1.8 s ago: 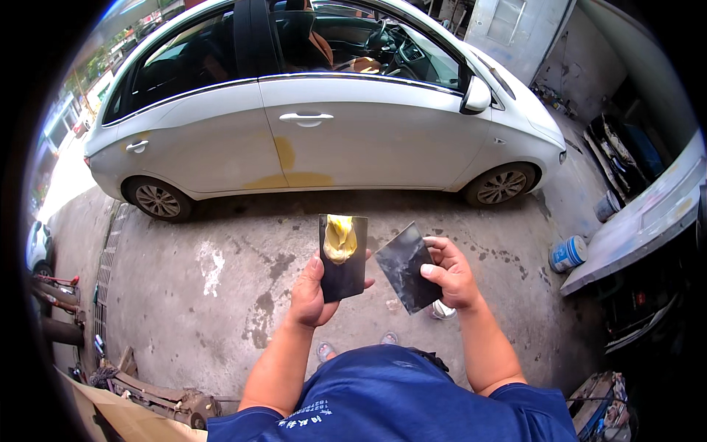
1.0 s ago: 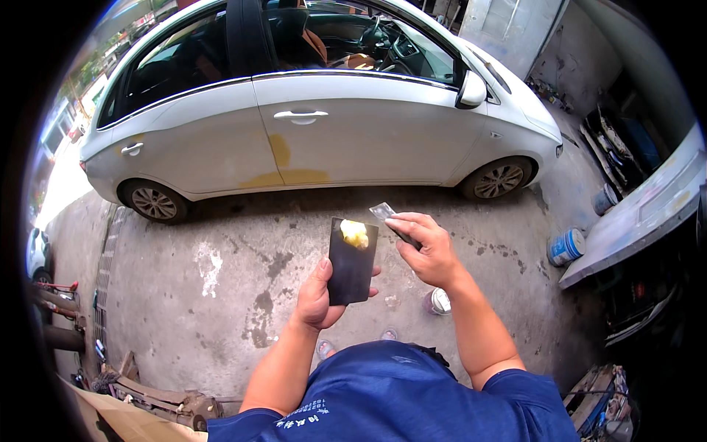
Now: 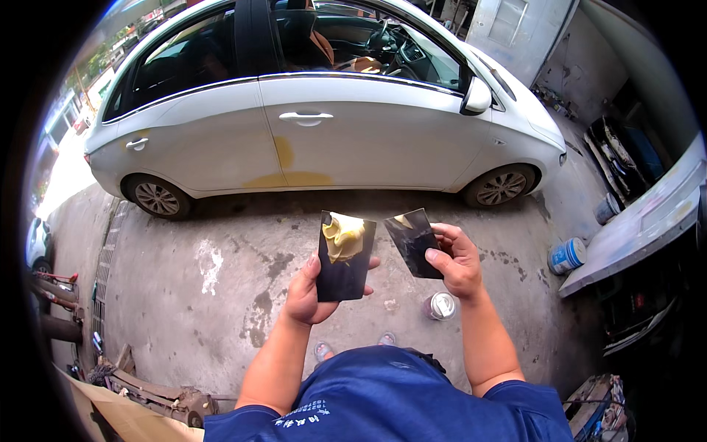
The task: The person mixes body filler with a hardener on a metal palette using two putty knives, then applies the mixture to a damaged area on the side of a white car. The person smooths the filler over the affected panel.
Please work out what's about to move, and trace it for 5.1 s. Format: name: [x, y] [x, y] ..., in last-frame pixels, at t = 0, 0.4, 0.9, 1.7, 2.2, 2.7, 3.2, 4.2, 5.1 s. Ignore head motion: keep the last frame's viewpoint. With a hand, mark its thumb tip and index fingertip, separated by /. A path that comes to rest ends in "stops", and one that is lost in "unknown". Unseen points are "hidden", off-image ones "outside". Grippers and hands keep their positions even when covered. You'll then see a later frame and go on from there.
dark rectangular metal palette blade: [345, 257] [361, 258] [350, 256] [350, 288] [359, 255] [347, 260] [337, 247] [348, 279] [332, 263]
smudged gray metal putty scraper: [415, 243] [403, 251] [387, 227] [380, 244] [394, 259] [399, 220] [372, 243] [392, 258] [365, 238]
left hand: [313, 254]/[354, 237] [348, 269]/[358, 243] [332, 256]/[354, 238] [313, 268]/[359, 259] [341, 265]/[354, 247] [322, 255]/[352, 241] [319, 244]/[339, 228] [322, 265]/[360, 260] [308, 258]/[341, 243]
right hand: [424, 257]/[416, 232] [418, 250]/[410, 219] [392, 254]/[378, 235] [407, 259]/[387, 253] [404, 252]/[395, 225] [401, 245]/[388, 225] [390, 268]/[371, 251] [406, 275]/[395, 257] [390, 261]/[367, 252]

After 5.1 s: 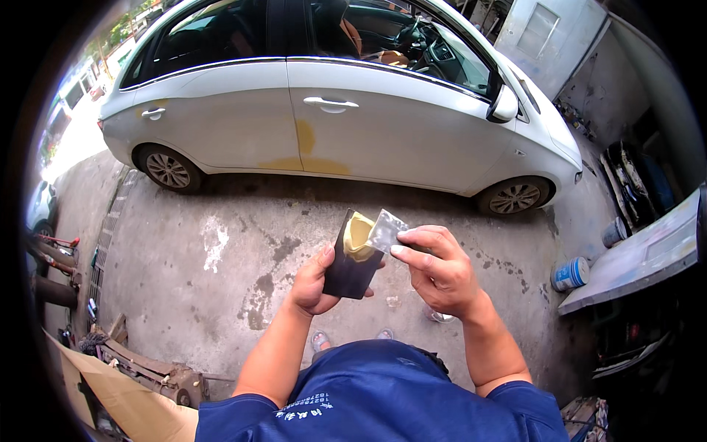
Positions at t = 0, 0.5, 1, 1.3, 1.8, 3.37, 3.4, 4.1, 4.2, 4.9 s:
dark rectangular metal palette blade: [353, 256] [357, 248] [355, 274] [356, 267] [363, 261] [334, 276] [333, 277] [357, 257] [364, 258] [371, 255]
smudged gray metal putty scraper: [392, 235] [413, 277] [418, 263] [406, 237] [414, 264] [395, 270] [390, 272] [398, 287] [416, 253] [410, 243]
left hand: [330, 248]/[364, 237] [330, 246]/[365, 227] [332, 263]/[369, 259] [324, 256]/[362, 245] [344, 258]/[353, 231] [330, 274]/[352, 269] [330, 275]/[355, 269] [341, 250]/[345, 236] [347, 255]/[352, 239] [363, 263]/[374, 248]
right hand: [415, 261]/[394, 249] [425, 274]/[420, 248] [424, 280]/[416, 262] [418, 254]/[411, 234] [423, 263]/[418, 238] [409, 264]/[399, 241] [404, 265]/[393, 243] [408, 274]/[395, 255] [425, 247]/[411, 230] [425, 242]/[421, 216]

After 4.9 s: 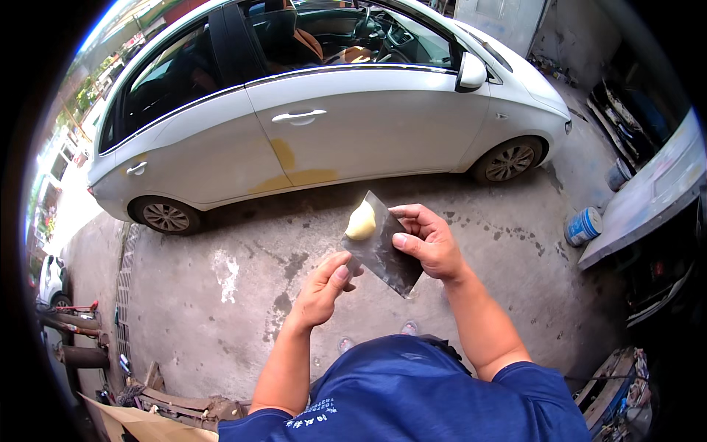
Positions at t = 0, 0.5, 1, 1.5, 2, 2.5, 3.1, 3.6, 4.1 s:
dark rectangular metal palette blade: [352, 262] [352, 276] [325, 251] [331, 288] [315, 279] [267, 279] [222, 225] [204, 179] [170, 199]
smudged gray metal putty scraper: [384, 244] [387, 233] [354, 253] [385, 240] [343, 267] [298, 233] [222, 191] [245, 178] [172, 180]
left hand: [344, 272]/[356, 254] [317, 270]/[353, 251] [315, 261]/[327, 236] [291, 275]/[340, 258] [298, 294]/[315, 262] [241, 277]/[273, 259] [201, 218]/[229, 204] [186, 182]/[212, 169] [161, 192]/[183, 189]
right hand: [399, 240]/[390, 214] [407, 247]/[388, 233] [378, 270]/[355, 256] [409, 259]/[394, 245] [358, 271]/[348, 239] [308, 256]/[288, 240] [250, 198]/[222, 194] [249, 172]/[245, 162] [180, 186]/[170, 176]

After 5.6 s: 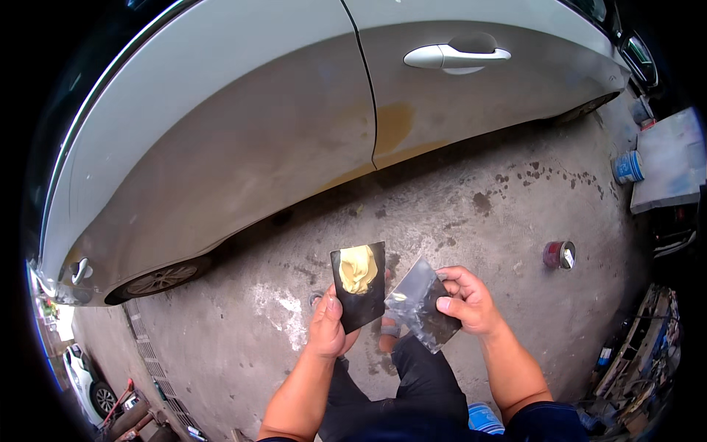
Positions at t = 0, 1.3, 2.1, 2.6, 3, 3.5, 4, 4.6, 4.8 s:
dark rectangular metal palette blade: [359, 287] [334, 248] [290, 265] [287, 265] [289, 264] [292, 260] stops
smudged gray metal putty scraper: [424, 305] [364, 235] [332, 194] [326, 193] [332, 188] [340, 185] [347, 182] [340, 189] [341, 188]
left hand: [332, 299]/[368, 266] [316, 248]/[334, 234] [273, 271]/[285, 254] [270, 270]/[283, 255] [273, 267]/[285, 253] [276, 262]/[288, 250] stops
right hand: [437, 302]/[429, 276] [363, 252]/[361, 237] [331, 207]/[326, 195] [326, 205]/[319, 195] [329, 202]/[323, 191] [338, 197]/[332, 187] [344, 195]/[339, 184] [338, 200]/[333, 190] [338, 200]/[333, 190]

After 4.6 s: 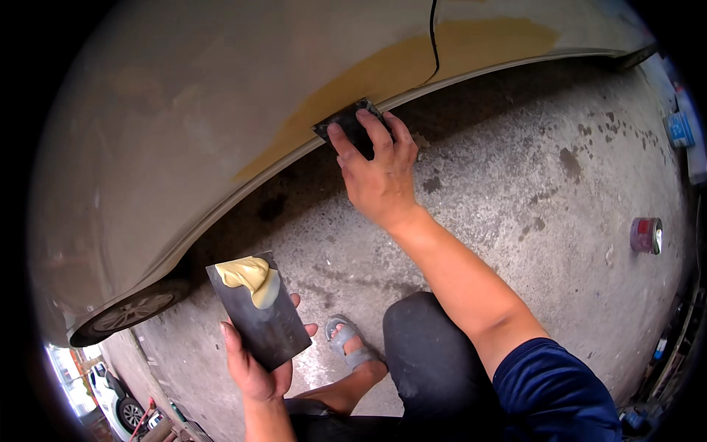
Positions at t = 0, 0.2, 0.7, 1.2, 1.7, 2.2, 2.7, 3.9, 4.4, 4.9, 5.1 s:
dark rectangular metal palette blade: [260, 311] [259, 313] [253, 311] [262, 313] [266, 310] [263, 292] [253, 295] [265, 291] [257, 286] [247, 293] [249, 290]
smudged gray metal putty scraper: [352, 130] [353, 125] [341, 117] [358, 132] [361, 129] [329, 240] [336, 118] [340, 201] [411, 101] [342, 126] [318, 150]
left hand: [216, 326]/[252, 284] [217, 327]/[252, 286] [253, 340]/[242, 287] [263, 344]/[249, 289] [267, 338]/[253, 287] [263, 317]/[246, 278] [252, 320]/[233, 282] [265, 316]/[249, 280] [256, 310]/[238, 273] [247, 317]/[230, 282] [248, 315]/[232, 279]
right hand: [351, 159]/[333, 132] [351, 156]/[331, 128] [342, 156]/[322, 124] [354, 157]/[340, 135] [357, 148]/[340, 133] [344, 285]/[321, 252] [343, 160]/[318, 127] [339, 250]/[325, 206] [380, 132]/[409, 85] [318, 158]/[338, 108] [300, 188]/[313, 137]

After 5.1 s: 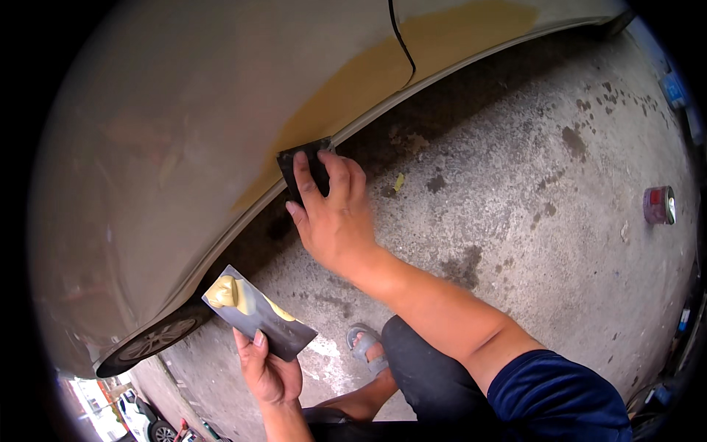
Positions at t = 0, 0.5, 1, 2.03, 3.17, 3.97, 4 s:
dark rectangular metal palette blade: [260, 314] [247, 314] [253, 317] [379, 306] [267, 280] [279, 298] [280, 298]
smudged gray metal putty scraper: [307, 171] [336, 211] [297, 210] [449, 294] [407, 217] [370, 102] [372, 105]
left hand: [261, 338]/[243, 305] [252, 340]/[229, 306] [257, 342]/[236, 309] [382, 334]/[389, 301] [297, 326]/[259, 287] [290, 330]/[257, 294] [290, 330]/[257, 294]
right hand: [297, 210]/[299, 160] [342, 240]/[352, 192] [294, 240]/[297, 195] [474, 297]/[452, 232] [420, 261]/[415, 223] [369, 140]/[352, 104] [371, 142]/[354, 106]

